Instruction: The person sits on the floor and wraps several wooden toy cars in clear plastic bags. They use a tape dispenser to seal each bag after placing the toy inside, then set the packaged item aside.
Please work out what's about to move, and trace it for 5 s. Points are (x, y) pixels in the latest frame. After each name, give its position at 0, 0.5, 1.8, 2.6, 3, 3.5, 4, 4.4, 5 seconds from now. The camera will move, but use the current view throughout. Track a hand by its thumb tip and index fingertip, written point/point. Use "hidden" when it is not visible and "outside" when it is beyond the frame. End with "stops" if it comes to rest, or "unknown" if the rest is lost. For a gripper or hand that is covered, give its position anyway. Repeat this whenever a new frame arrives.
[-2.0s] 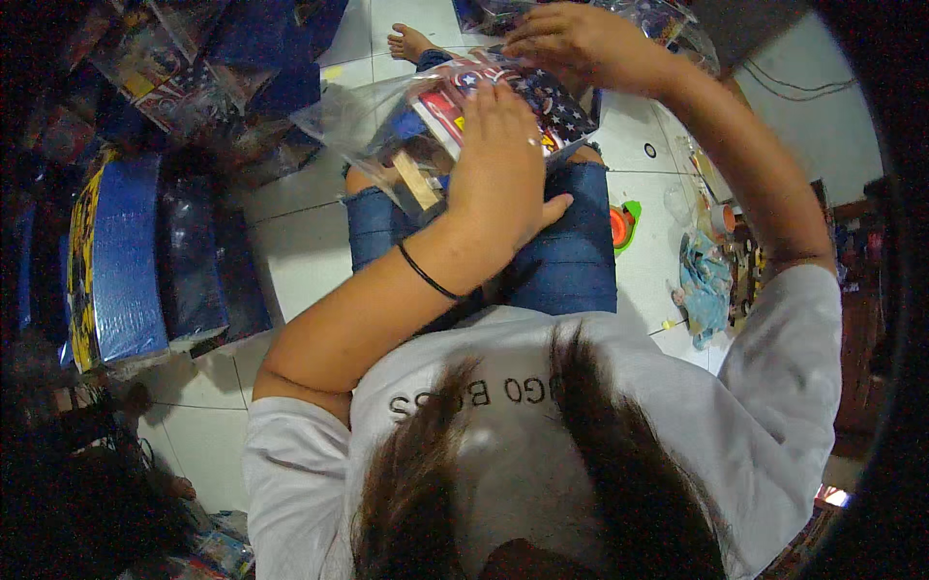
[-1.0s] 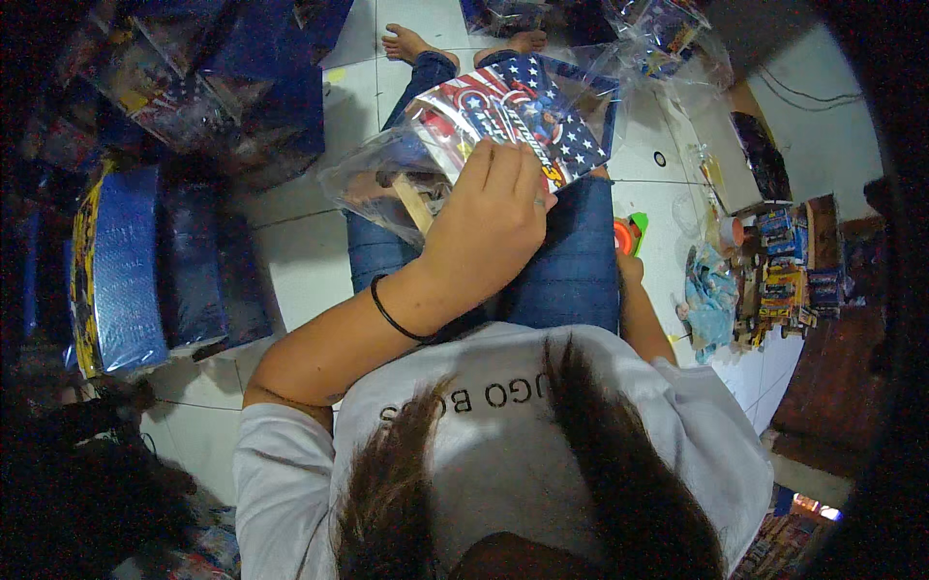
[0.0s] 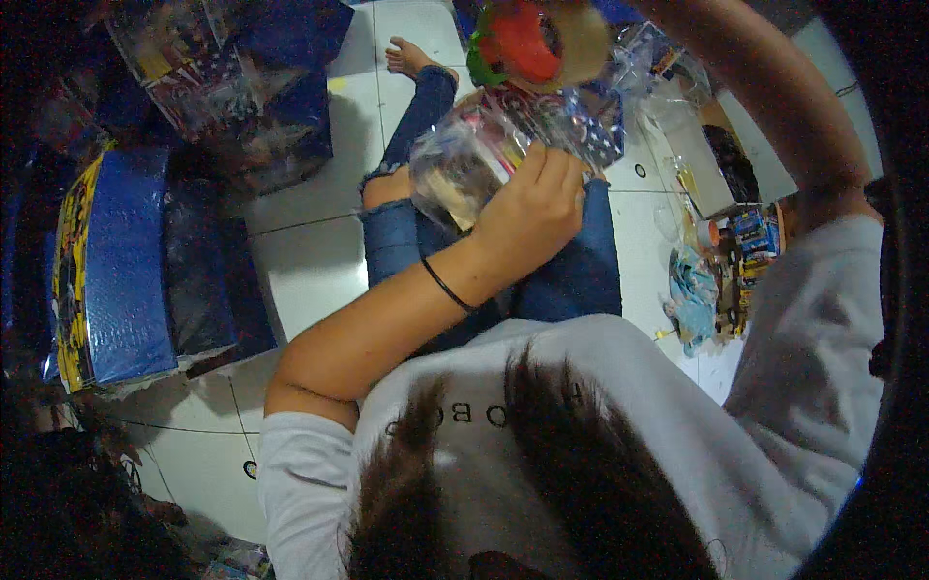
wooden toy truck in clear plastic bag: (508, 152) (519, 144) (453, 123) (492, 177) (497, 181) (492, 178) (493, 173) (488, 174) (482, 180)
green and orange tape dispenser: (534, 43) (643, 298) hidden hidden hidden hidden (653, 199) (520, 92) (541, 130)
left hand: (569, 202)/(553, 187) (564, 193)/(566, 176) outside (317, 180)/(309, 183) (504, 188)/(486, 177) (497, 152)/(473, 156) (495, 166)/(484, 162) (507, 158)/(490, 162) (504, 162)/(499, 162)
right hand: (585, 68)/(556, 52) (662, 330)/(661, 270) (487, 262)/(480, 249) (535, 172)/(523, 134) (528, 168)/(528, 159) (608, 164)/(621, 145) (663, 211)/(666, 203) (511, 65)/(513, 54) (558, 126)/(548, 88)

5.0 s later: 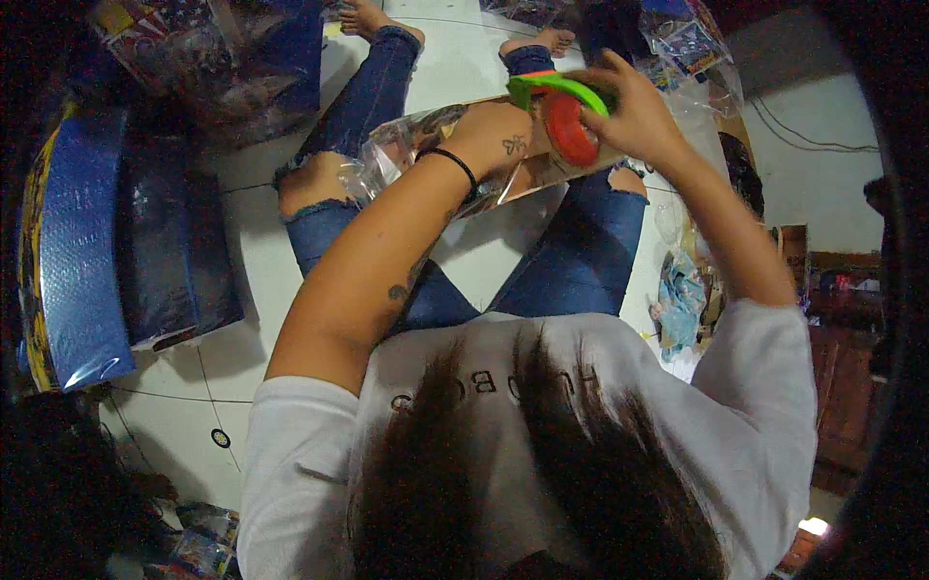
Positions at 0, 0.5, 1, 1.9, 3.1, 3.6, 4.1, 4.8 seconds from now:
wooden toy truck in clear plastic bag: (486, 157) (490, 155) (503, 145) (556, 162) (566, 189) (577, 171) (578, 205) (571, 181)
green and orange tape dispenser: (566, 116) (576, 247) (662, 232) (647, 222) (647, 222) (611, 208) (565, 133) (677, 200)
left hand: (514, 141)/(508, 139) (527, 127)/(505, 129) (511, 98)/(504, 78) (499, 154)/(461, 146) (539, 322)/(616, 227) (563, 281)/(605, 171) (560, 289)/(588, 182) (554, 284)/(585, 184)
right hand: (582, 112)/(577, 69) (578, 275)/(580, 232) (662, 246)/(674, 236) (536, 117)/(559, 85) (569, 263)/(557, 231) (614, 202)/(633, 203) (608, 158)/(545, 110) (692, 226)/(682, 193)

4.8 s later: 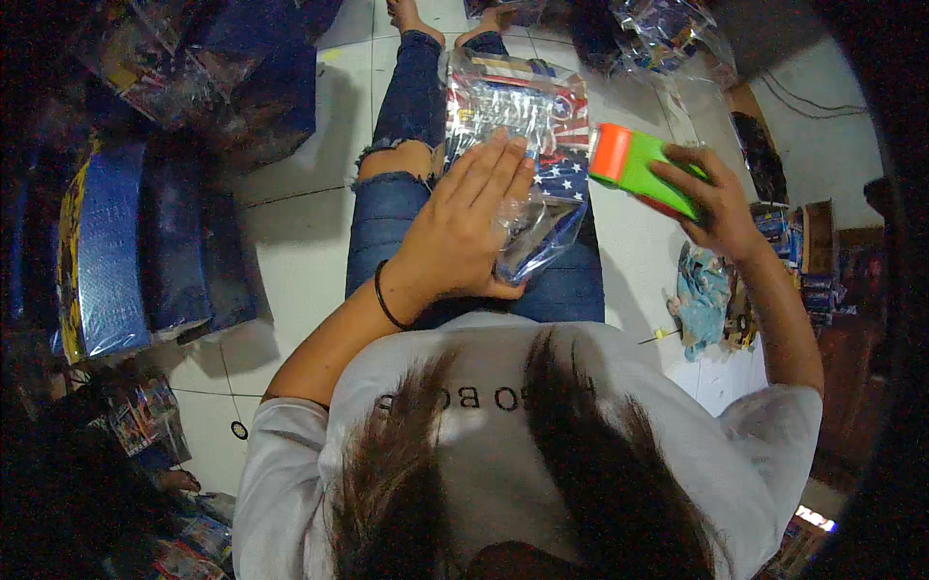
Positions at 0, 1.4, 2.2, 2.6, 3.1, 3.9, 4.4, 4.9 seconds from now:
wooden toy truck in clear plastic bag: (518, 162) (505, 134) (513, 147) (516, 137) (526, 164) (514, 144) stops
green and orange tape dispenser: (646, 171) (610, 205) (592, 197) (588, 195) (451, 97) (675, 182) (608, 220) (614, 216)
left hand: (517, 271)/(526, 163) (464, 134)/(395, 96) (506, 210)/(536, 79) (521, 231)/(539, 128) (524, 235)/(535, 150) (511, 246)/(526, 157) (552, 263)/(574, 193) (517, 60)/outside
right hand: (677, 202)/(653, 163) (582, 13)/(579, 1) (538, 229)/(539, 134) (583, 209)/(596, 182) (482, 111)/(452, 43) (705, 221)/(682, 174) (616, 224)/(621, 204) (566, 170)/(590, 123)

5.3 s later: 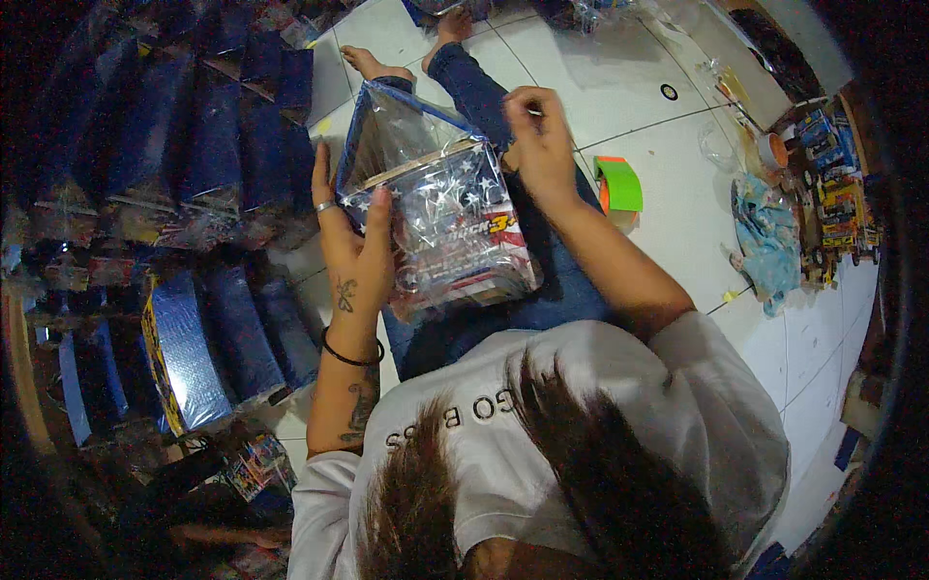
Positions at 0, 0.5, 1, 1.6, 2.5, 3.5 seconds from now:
wooden toy truck in clear plastic bag: (443, 210) (473, 237) (378, 195) (349, 269) (319, 287) (341, 281)
left hand: (382, 186)/(322, 145) (376, 186)/(392, 170) (519, 242)/(503, 199) (331, 249)/(312, 249) (304, 234)/(317, 228) (324, 230)/(337, 222)
right hand: (507, 102)/(502, 95) (469, 131)/(458, 156) (378, 126)/(393, 139) (351, 211)/(314, 191) (316, 225)/(316, 210) (387, 200)/(327, 214)

